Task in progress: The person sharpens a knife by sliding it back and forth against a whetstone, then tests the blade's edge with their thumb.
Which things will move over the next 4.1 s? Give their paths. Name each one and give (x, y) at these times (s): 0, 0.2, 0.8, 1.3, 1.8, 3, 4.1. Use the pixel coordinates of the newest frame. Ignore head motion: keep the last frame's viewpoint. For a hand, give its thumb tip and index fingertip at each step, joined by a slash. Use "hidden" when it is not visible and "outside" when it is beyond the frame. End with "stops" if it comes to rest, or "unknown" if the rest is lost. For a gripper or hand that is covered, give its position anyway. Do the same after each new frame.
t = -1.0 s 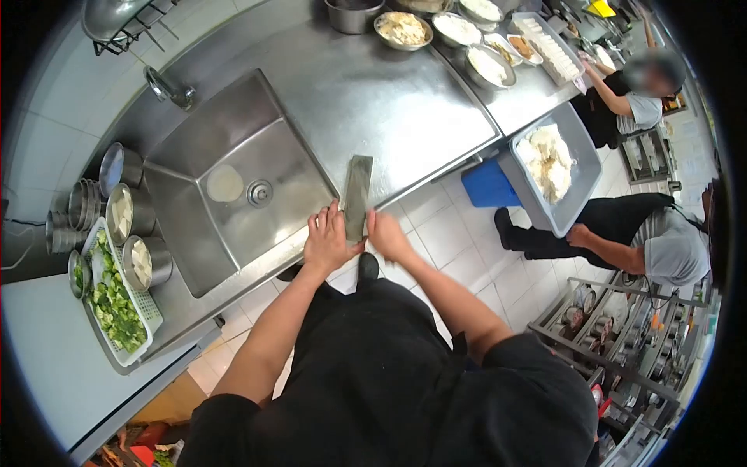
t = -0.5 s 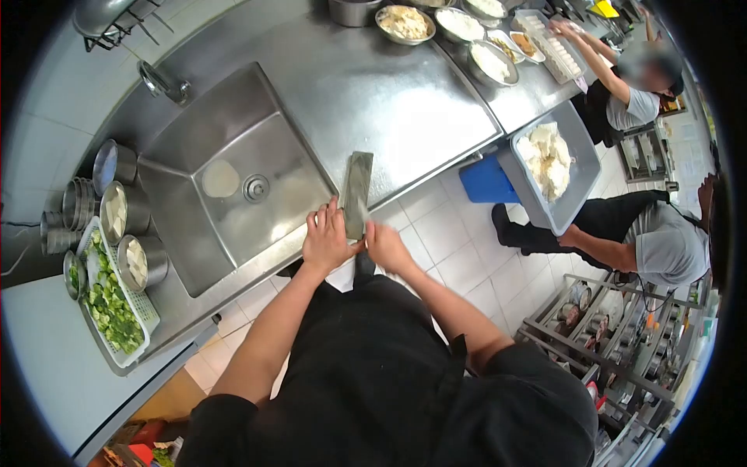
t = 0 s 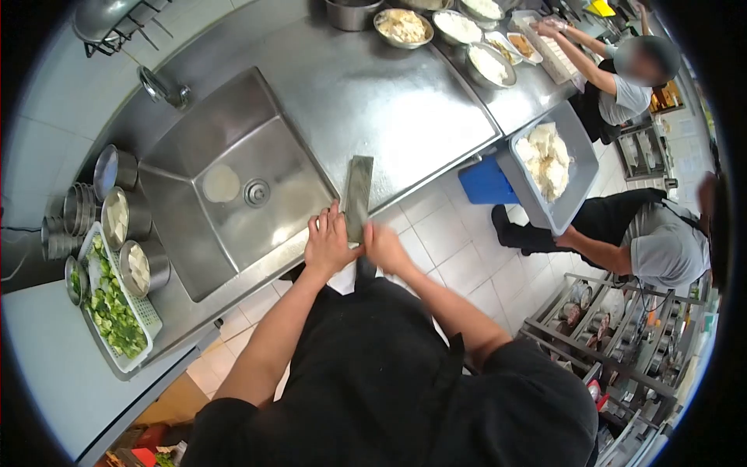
thin steel kitchen knife: (364, 217) (368, 198) (365, 228) (367, 200) (365, 232) (371, 182) (432, 208)
left hand: (362, 240)/(338, 210) (363, 241)/(338, 212) (361, 240)/(339, 209) (362, 241)/(340, 210) (359, 243)/(339, 212) (361, 239)/(340, 209) (356, 227)/(325, 195)
right hand: (363, 223)/(366, 236) (369, 205)/(368, 222) (367, 234)/(369, 243) (365, 208)/(367, 220) (368, 238)/(368, 248) (372, 185)/(370, 204) (446, 219)/(437, 275)

